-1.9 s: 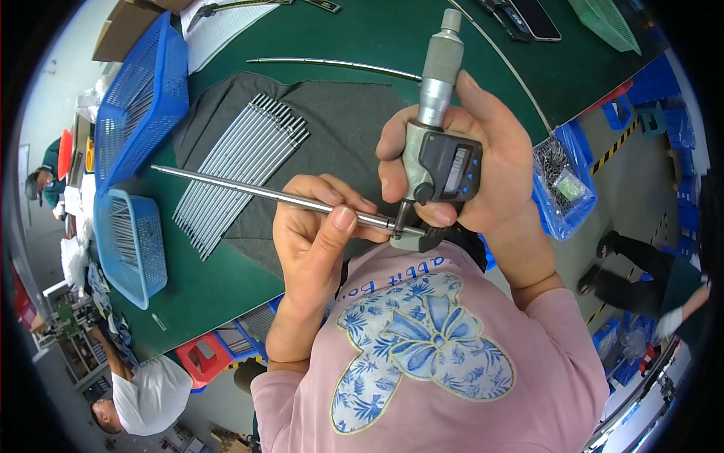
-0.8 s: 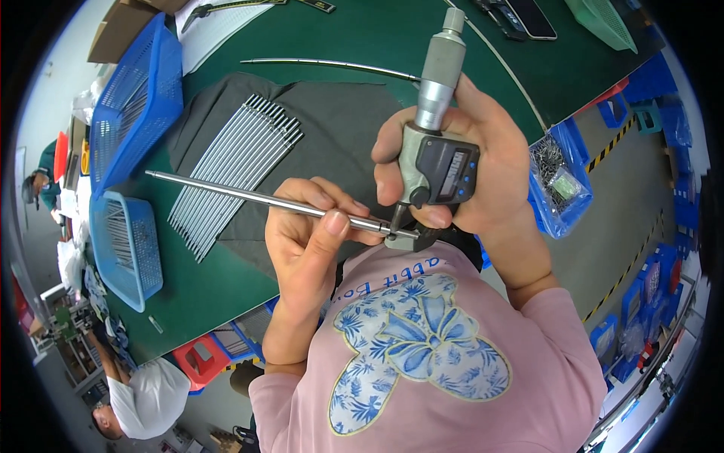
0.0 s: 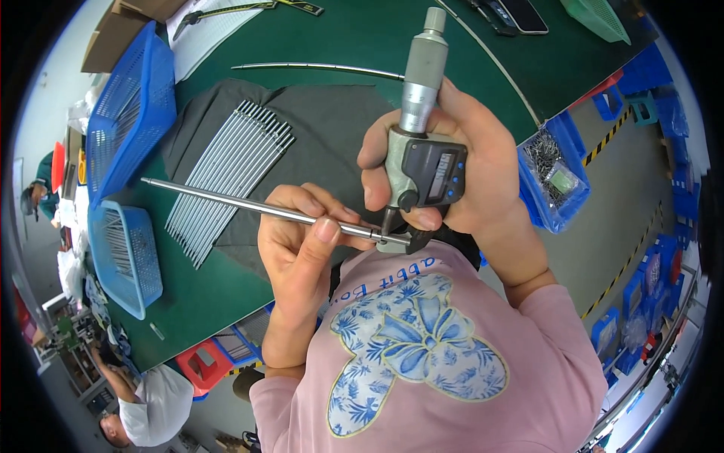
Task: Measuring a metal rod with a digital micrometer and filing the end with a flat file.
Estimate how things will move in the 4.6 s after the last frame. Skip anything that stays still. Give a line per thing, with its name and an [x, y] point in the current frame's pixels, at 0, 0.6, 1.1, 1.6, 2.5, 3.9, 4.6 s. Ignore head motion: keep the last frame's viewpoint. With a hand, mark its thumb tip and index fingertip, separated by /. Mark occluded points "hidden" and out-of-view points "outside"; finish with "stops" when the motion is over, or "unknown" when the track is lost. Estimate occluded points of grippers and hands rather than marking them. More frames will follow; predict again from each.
digital micrometer: [421, 147] [417, 149] [421, 153] [402, 148] [497, 136] [449, 142] [442, 146]
steel rod: [271, 210] [273, 212] [274, 215] [256, 212] hidden hidden hidden
steel rod: [321, 67] [321, 67] [321, 67] [321, 67] [321, 67] [280, 185] [290, 183]
left hand: [327, 223]/[316, 205] [322, 225]/[312, 207] [326, 229]/[313, 211] [312, 225]/[302, 211] [149, 76]/[146, 67] [284, 183]/[286, 175] [303, 181]/[306, 178]
right hand: [440, 70]/[365, 149] [446, 63]/[358, 153] [441, 75]/[367, 155] [420, 68]/[345, 150] [527, 100]/[468, 111] [482, 71]/[392, 129] [474, 71]/[386, 143]

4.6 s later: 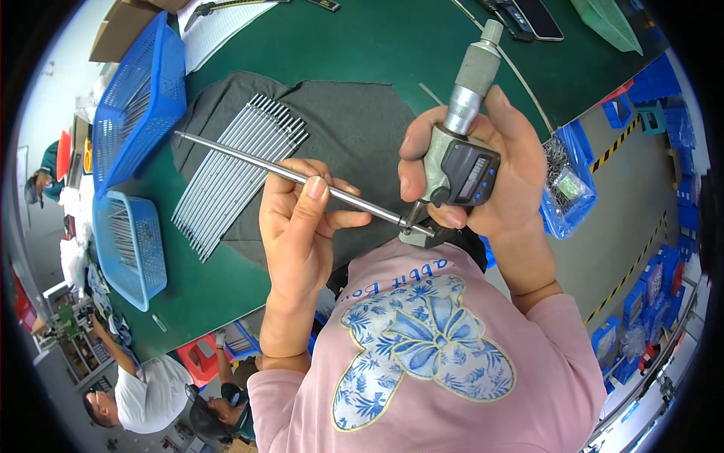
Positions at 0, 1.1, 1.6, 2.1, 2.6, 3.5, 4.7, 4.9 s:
digital micrometer: [458, 151] [455, 153] [448, 157] [454, 156] [443, 155] [447, 88] [451, 145] [442, 146]
steel rod: [301, 179] [300, 186] [296, 189] [300, 189] [296, 188] [309, 216] [274, 199] [277, 198]
left hand: [316, 178]/[319, 175] [308, 181]/[312, 179] [303, 183]/[307, 180] [307, 184]/[313, 180] [296, 182]/[302, 170] [256, 311]/[321, 270] [338, 212]/[338, 202] [340, 214]/[339, 204]
right hand: [493, 77]/[403, 144] [481, 82]/[400, 145] [484, 79]/[392, 152] [484, 84]/[402, 153] [478, 78]/[387, 149] [409, 87]/[409, 70] [482, 68]/[398, 135] [473, 67]/[390, 138]

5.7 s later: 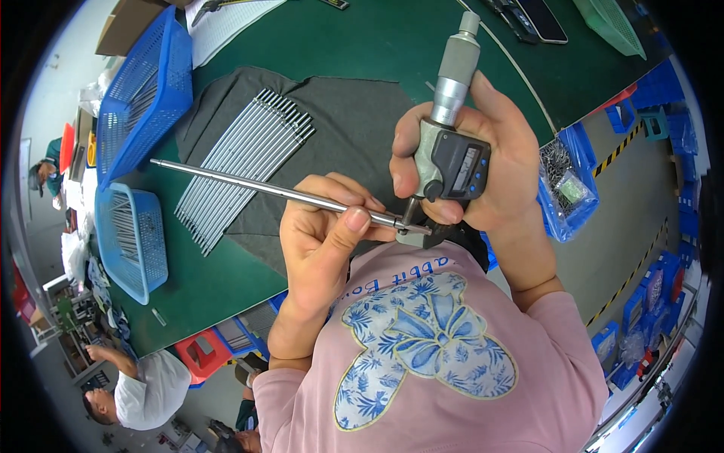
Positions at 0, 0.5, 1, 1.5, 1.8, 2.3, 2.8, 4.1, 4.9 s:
digital micrometer: [449, 145] [443, 148] [451, 148] [451, 150] [443, 151] [454, 151] [451, 152] [449, 159] [512, 82]
steel rod: [287, 193] [294, 191] [295, 193] [296, 191] [294, 195] [298, 194] [297, 196] [303, 202] [149, 74]
left hand: [358, 210]/[353, 199] [355, 209]/[353, 197] [358, 210]/[354, 201] [361, 212]/[356, 201] [357, 214]/[352, 202] [361, 214]/[356, 202] [355, 213]/[350, 202] [359, 227]/[355, 211] [146, 60]/[153, 60]
right hand: [478, 65]/[393, 143] [479, 65]/[390, 145] [476, 72]/[394, 147] [491, 70]/[399, 144] [479, 67]/[384, 149] [484, 73]/[403, 155] [480, 73]/[398, 153] [486, 80]/[398, 157] [511, 52]/[491, 57]

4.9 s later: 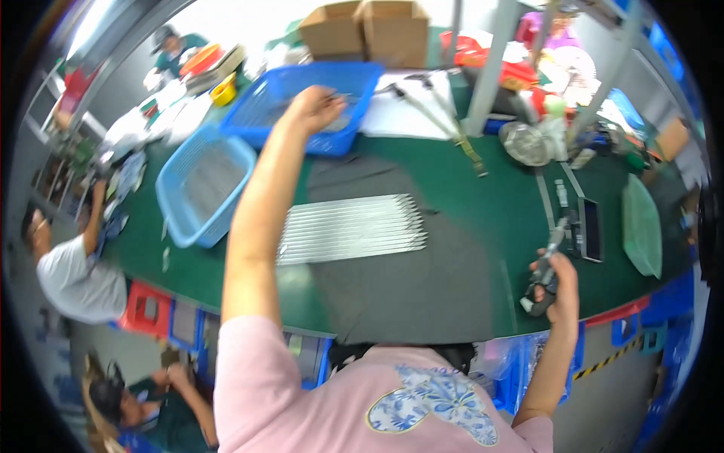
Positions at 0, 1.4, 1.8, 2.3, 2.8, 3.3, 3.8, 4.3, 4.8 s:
digital micrometer: [545, 272] [530, 265] stops
steel rod: hidden [353, 252] [352, 242] [411, 325] [420, 324] [420, 316] [418, 318] [413, 319] [412, 319]
flat metal file: [508, 292] [508, 292] [505, 285] [488, 319] [478, 330] [469, 323] [466, 324] [472, 315] [472, 310]
left hand: [329, 88]/[333, 93] [355, 252]/[358, 243] [349, 245]/[355, 239] [412, 333]/[441, 317] [448, 330]/[459, 323] [450, 321]/[457, 315] [451, 323]/[461, 316] stops
right hand: [554, 252]/[540, 251] [526, 279]/[530, 274] [508, 313]/[514, 313] [492, 352]/[498, 344] [471, 362]/[480, 348] [464, 356]/[472, 341] [461, 359]/[465, 342] [463, 362]/[472, 334] [470, 356]/[475, 330]

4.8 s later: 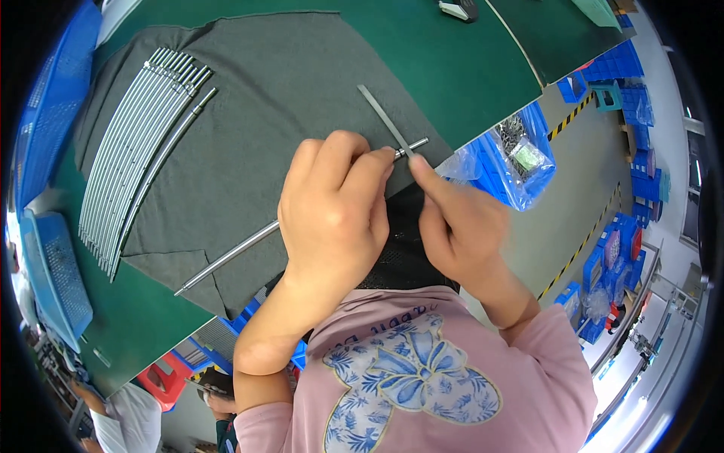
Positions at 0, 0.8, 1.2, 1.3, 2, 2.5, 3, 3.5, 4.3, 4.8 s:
steel rod: [300, 211] [300, 209] [306, 206] [303, 208] [304, 206] [304, 208] [306, 208] [307, 203] stops
flat metal file: [395, 133] [404, 155] [396, 129] [404, 161] [390, 119] [397, 140] [408, 163] [392, 132] [391, 132] [418, 55]
left hand: [377, 173]/[384, 156] [367, 183]/[381, 154] [366, 187]/[380, 150] [364, 189]/[379, 150] [362, 185]/[380, 149] [365, 189]/[381, 152] [362, 187]/[380, 151] [360, 183]/[377, 153] [359, 186]/[379, 153] [367, 170]/[376, 159]
right hand: [434, 205]/[419, 163] [428, 217]/[418, 176] [420, 215]/[412, 171] [422, 225]/[415, 185] [417, 206]/[409, 163] [419, 209]/[410, 165] [429, 227]/[417, 187] [421, 216]/[409, 176] [427, 211]/[411, 171] [444, 127]/[432, 94]

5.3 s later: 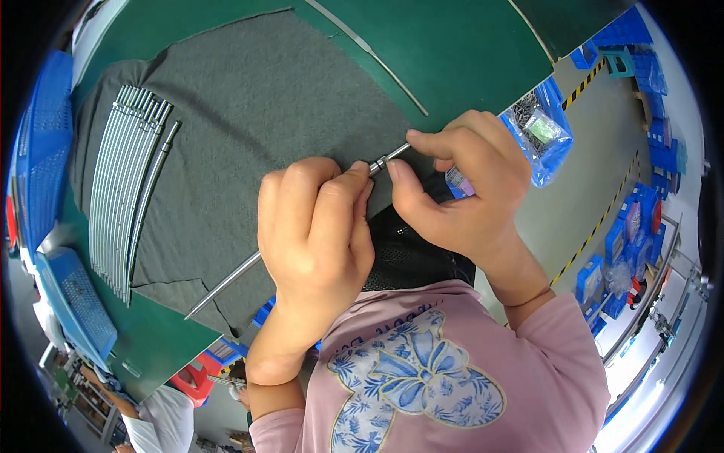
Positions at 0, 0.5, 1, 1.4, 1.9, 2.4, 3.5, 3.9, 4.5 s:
steel rod: [299, 224] [294, 226] [302, 241] [302, 259] [292, 236] [291, 241] [298, 218] hidden hidden
dark grey cloth: [240, 154] [240, 154] [240, 154] [240, 154] [248, 159] [244, 164] [244, 137] hidden hidden
left hand: [357, 185]/[360, 170] [360, 183]/[360, 168] [361, 203]/[363, 194] [362, 226]/[360, 222] [357, 188]/[360, 183] [360, 188]/[364, 185] [365, 165]/[351, 157] [348, 167]/[323, 148] [319, 154]/[288, 140]
right hand: [402, 162]/[422, 151] [415, 155]/[422, 148] [401, 197]/[403, 163] [467, 132]/[464, 133] [423, 176]/[426, 158] [409, 152]/[431, 165] [455, 140]/[466, 132] [406, 119]/[420, 103] [396, 111]/[405, 103]

